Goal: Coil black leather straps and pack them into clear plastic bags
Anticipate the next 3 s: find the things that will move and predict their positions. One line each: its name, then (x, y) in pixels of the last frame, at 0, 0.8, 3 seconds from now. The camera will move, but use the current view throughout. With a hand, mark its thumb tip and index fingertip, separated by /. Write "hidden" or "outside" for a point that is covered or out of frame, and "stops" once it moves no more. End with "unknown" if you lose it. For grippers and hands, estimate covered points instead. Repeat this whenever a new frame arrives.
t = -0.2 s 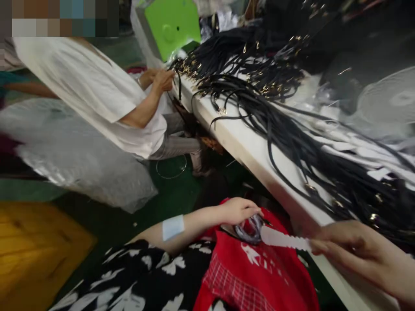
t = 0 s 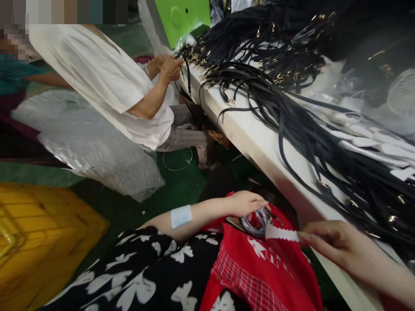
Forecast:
white serrated plastic tie: (282, 233) (264, 219) hidden
right hand: (298, 236)/(313, 255) (273, 220)/(283, 233) unknown

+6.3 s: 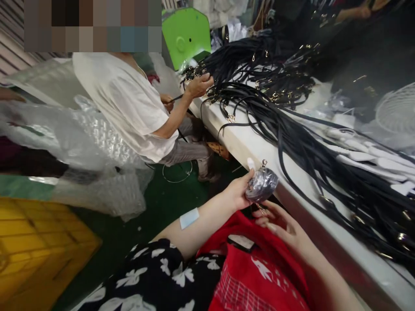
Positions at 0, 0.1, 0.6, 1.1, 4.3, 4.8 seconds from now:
coiled black strap in clear plastic: (262, 185) (263, 186) (275, 215) (287, 209) hidden hidden
white serrated plastic tie: (251, 165) (251, 166) (272, 178) (272, 179) hidden hidden
long clear plastic sleeve bag: hidden hidden hidden hidden (330, 101) (276, 163)
left hand: (257, 168)/(261, 176) (257, 169)/(261, 178) (276, 187)/(281, 195) (279, 192)/(279, 188) unknown
right hand: (270, 218)/(261, 200) (265, 220)/(263, 205) (269, 215)/(264, 201) (279, 208)/(268, 197) (323, 110)/(321, 115) (250, 202)/(248, 206)

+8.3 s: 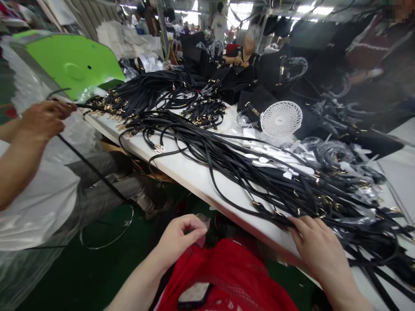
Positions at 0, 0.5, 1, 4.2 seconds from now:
long clear plastic sleeve bag: (202, 232) (201, 234) (214, 250) (190, 241)
black leather strap with gold buckle: (280, 219) (262, 216) (234, 210) (229, 216)
left hand: (207, 229)/(204, 236) (206, 234)/(202, 242) (229, 274)/(232, 253) (184, 227)/(197, 241)

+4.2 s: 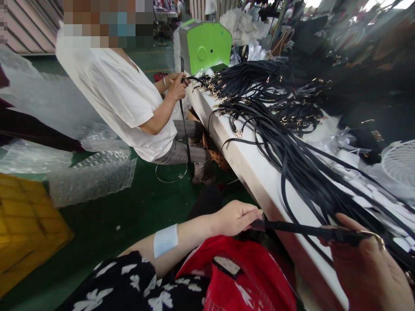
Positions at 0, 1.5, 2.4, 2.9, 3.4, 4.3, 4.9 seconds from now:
long clear plastic sleeve bag: (258, 225) (267, 230) (254, 225) (258, 220) (277, 228) (310, 229) (358, 231)
black leather strap with gold buckle: (311, 232) (295, 228) (309, 234) (309, 222) (329, 226) (391, 198) outside
left hand: (263, 211)/(259, 228) (270, 232)/(272, 237) (260, 216)/(259, 230) (262, 212)/(256, 226) (280, 213)/(280, 229) (324, 189)/(321, 207) outside
right hand: (359, 239)/(340, 221) (299, 226)/(290, 219) unknown

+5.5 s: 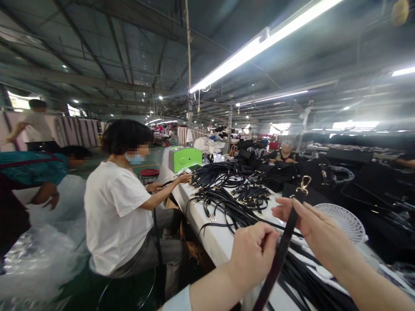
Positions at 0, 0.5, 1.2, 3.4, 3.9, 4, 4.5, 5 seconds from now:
long clear plastic sleeve bag: (271, 275) (267, 267) outside (214, 276) (213, 298) (210, 284) (226, 298) (219, 282)
black leather strap with gold buckle: (283, 246) (270, 255) outside (214, 276) (213, 298) (210, 284) (226, 298) (219, 282)
left hand: (273, 233)/(278, 241) (270, 220)/(273, 229) (228, 304)/(227, 308) (220, 286)/(214, 287) unknown
right hand: (294, 202)/(276, 202) (276, 208)/(266, 210) outside unknown

